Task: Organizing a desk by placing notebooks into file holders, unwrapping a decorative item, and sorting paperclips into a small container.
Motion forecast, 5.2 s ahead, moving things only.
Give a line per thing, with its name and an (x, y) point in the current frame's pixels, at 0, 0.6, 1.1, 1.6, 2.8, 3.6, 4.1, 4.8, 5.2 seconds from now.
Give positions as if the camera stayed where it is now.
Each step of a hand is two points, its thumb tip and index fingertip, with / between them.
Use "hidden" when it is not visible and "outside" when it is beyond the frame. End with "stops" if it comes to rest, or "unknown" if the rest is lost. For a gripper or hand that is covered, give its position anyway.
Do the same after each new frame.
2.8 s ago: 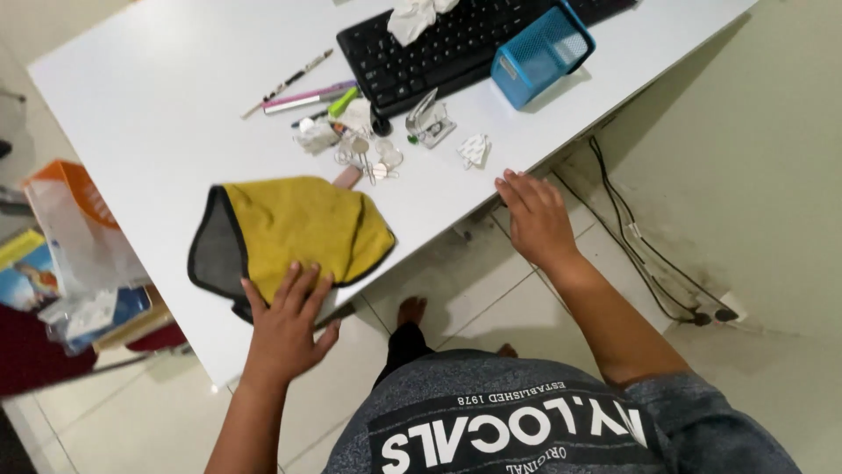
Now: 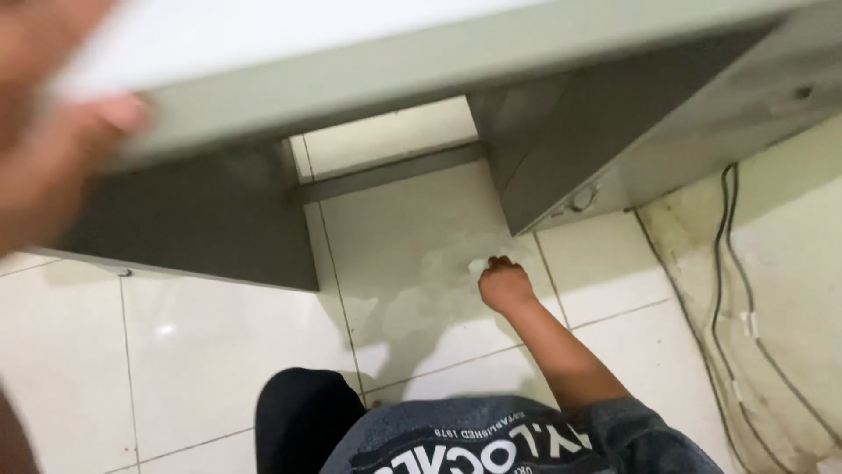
clear plastic bag: (450, 274) (419, 318) hidden hidden outside hidden hidden hidden hidden
left hand: (130, 98)/outside (126, 171)/(118, 58) outside outside outside unknown
right hand: (497, 287)/(494, 284) (478, 330)/(517, 336) unknown

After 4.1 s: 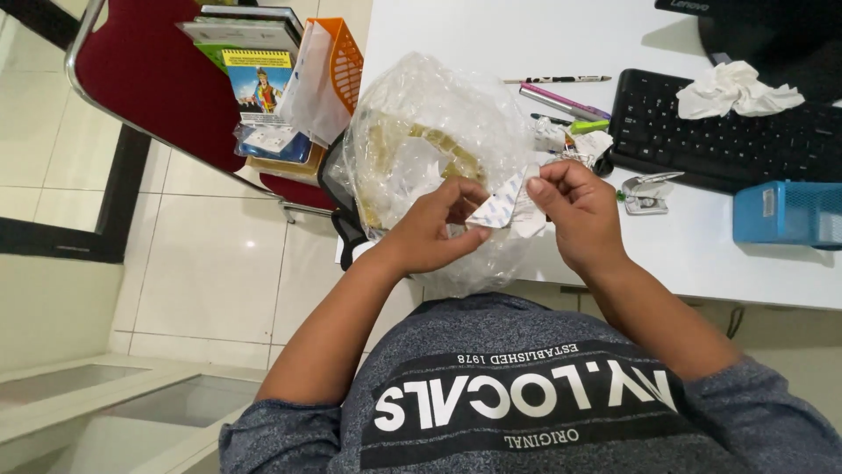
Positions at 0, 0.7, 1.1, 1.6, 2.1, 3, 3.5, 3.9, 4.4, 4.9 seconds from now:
clear plastic bag: (428, 158) (428, 158) (428, 158) (428, 158) (431, 170) (433, 172) (445, 174) (454, 186) (460, 184) (451, 188)
crumpled paper receipt: (508, 208) (500, 210) (508, 221) (584, 218) (635, 238) stops
crumpled white tissue: (737, 92) (737, 92) (737, 92) (737, 92) (737, 92) (711, 86) (709, 121) (729, 98) (745, 73) (508, 162)
left hand: (486, 232)/(481, 196) (457, 199)/(461, 211) (489, 254)/(485, 260) (403, 256)/(398, 226) (371, 241)/(335, 184) (339, 213)/(324, 182) (405, 176)/(369, 117) (405, 226)/(389, 147) (387, 220)/(412, 175) (445, 231)/(399, 217)
right hand: (536, 180)/(535, 179) (494, 247)/(496, 224) (539, 214)/(549, 211) (614, 214)/(614, 207) (750, 222)/(752, 213) (719, 95)/(745, 68) (738, 134)/(754, 124) (677, 105)/(746, 74) (725, 94)/(753, 68) (511, 181)/(528, 164)

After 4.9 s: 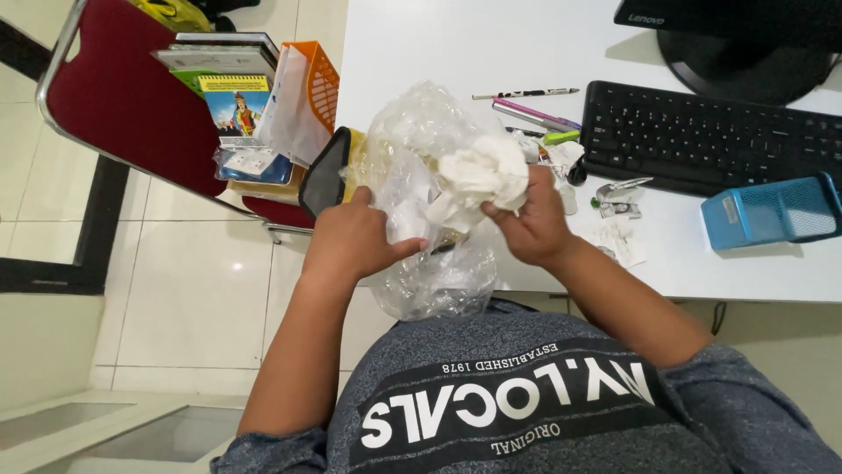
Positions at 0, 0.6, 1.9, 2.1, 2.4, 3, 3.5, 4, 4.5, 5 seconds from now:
clear plastic bag: (428, 204) (437, 200) (458, 203) (457, 207) (430, 212) (353, 286) (439, 391) (549, 443) (565, 446) (550, 395)
crumpled white tissue: (480, 178) (455, 214) (454, 219) (453, 222) (424, 247) (357, 307) (406, 421) (528, 462) hidden hidden
large white tissue: outside outside (807, 133) (780, 125) (424, 243) (349, 305) (420, 411) (548, 457) (571, 458) (551, 406)
left hand: (423, 247)/(378, 236) (366, 221)/(353, 226) (378, 231)/(376, 241) (378, 231)/(380, 240) (352, 246)/(360, 257) (222, 296)/(244, 310) (295, 428)/(301, 402) (434, 392)/(457, 356) (486, 316)/(515, 297) (507, 294)/(544, 280)
right hand: (484, 196)/(500, 179) (499, 242)/(489, 201) unknown

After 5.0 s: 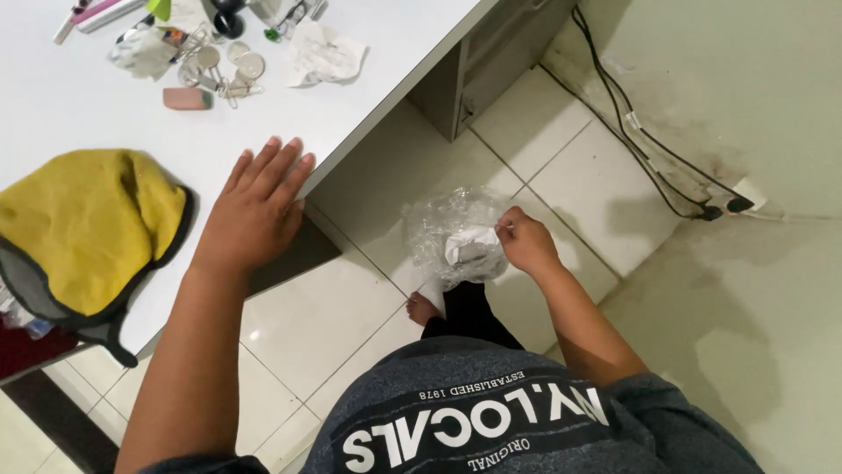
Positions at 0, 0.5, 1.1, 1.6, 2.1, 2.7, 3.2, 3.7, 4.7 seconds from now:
clear plastic bag: (457, 240) (472, 213) (473, 185) (474, 189) (488, 213) (522, 195) (526, 187) (477, 191) (492, 172)
large white tissue: (471, 245) (495, 202) (491, 170) hidden hidden hidden hidden hidden hidden
left hand: (300, 203)/(311, 158) (304, 194)/(315, 150) (299, 192)/(298, 154) (450, 200)/(459, 179) (478, 181)/(476, 183) (513, 166)/(512, 162) (518, 161)/(520, 157) (470, 175)/(467, 165) (442, 210)/(447, 191)
right hand: (499, 231)/(502, 227) (515, 193)/(513, 192) (514, 161)/(511, 162) (511, 173)/(508, 167) (549, 162)/(549, 146) (584, 174)/(582, 172) (575, 180)/(575, 177) (530, 172)/(530, 165) (449, 171)/(444, 163)

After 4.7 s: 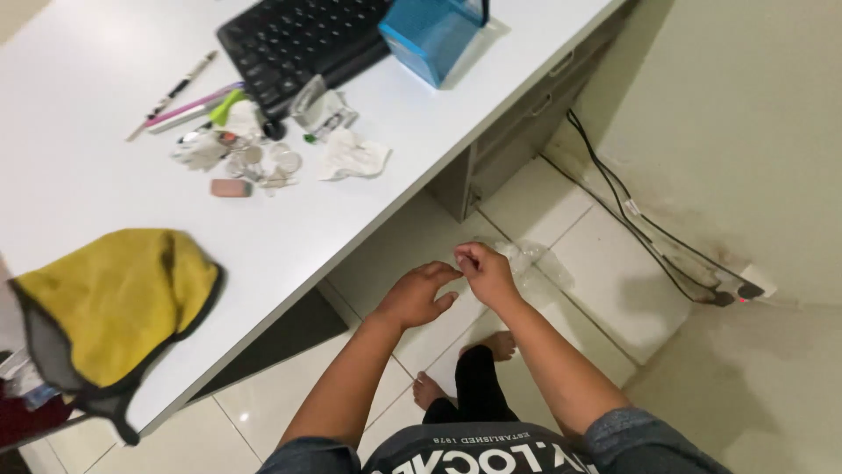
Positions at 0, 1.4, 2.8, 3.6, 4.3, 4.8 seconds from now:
blue mesh pen holder: (432, 33) (432, 33) (355, 37) (128, 240) (139, 215) (140, 216)
yellow and grey cloth: (116, 309) (116, 309) (116, 315) (125, 327) (124, 332) (110, 330)
left hand: (454, 296)/(459, 277) (182, 367)/(166, 336) (169, 346)/(154, 300) (188, 332)/(170, 313) (188, 323)/(168, 328) (183, 326)/(162, 327)
right hand: (461, 258)/(456, 249) (468, 8)/outside (386, 22)/outside (133, 270)/(119, 272) (144, 248)/(122, 247) (282, 81)/(256, 70)

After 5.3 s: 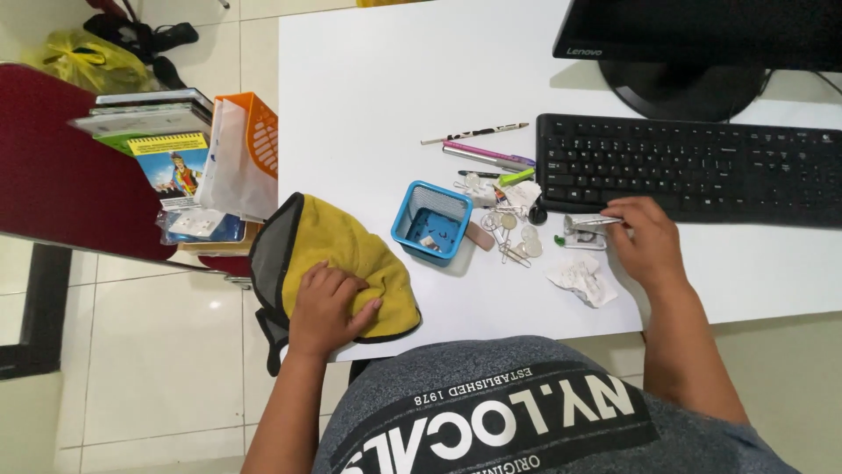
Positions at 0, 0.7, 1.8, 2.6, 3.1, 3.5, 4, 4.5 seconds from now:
blue mesh pen holder: (432, 222) (432, 222) (432, 222) (432, 222) (432, 222) (432, 222) (434, 259) (440, 264)
small grey stapler: (587, 230) (489, 203) (419, 222) (433, 222) (433, 222) (433, 222) (430, 257) (439, 262)
left hand: (378, 301)/(363, 288) (378, 301)/(364, 287) (376, 297)/(361, 285) (378, 298)/(362, 286) (379, 298)/(363, 284) (420, 272)/(383, 187) (429, 303)/(422, 229) (423, 304)/(421, 243)
right hand: (616, 224)/(605, 215) (516, 189)/(505, 185) (447, 210)/(442, 217) (499, 226)/(487, 223) (499, 227)/(498, 216) (502, 204)/(499, 193) (447, 259)/(447, 256) (444, 282)/(457, 281)

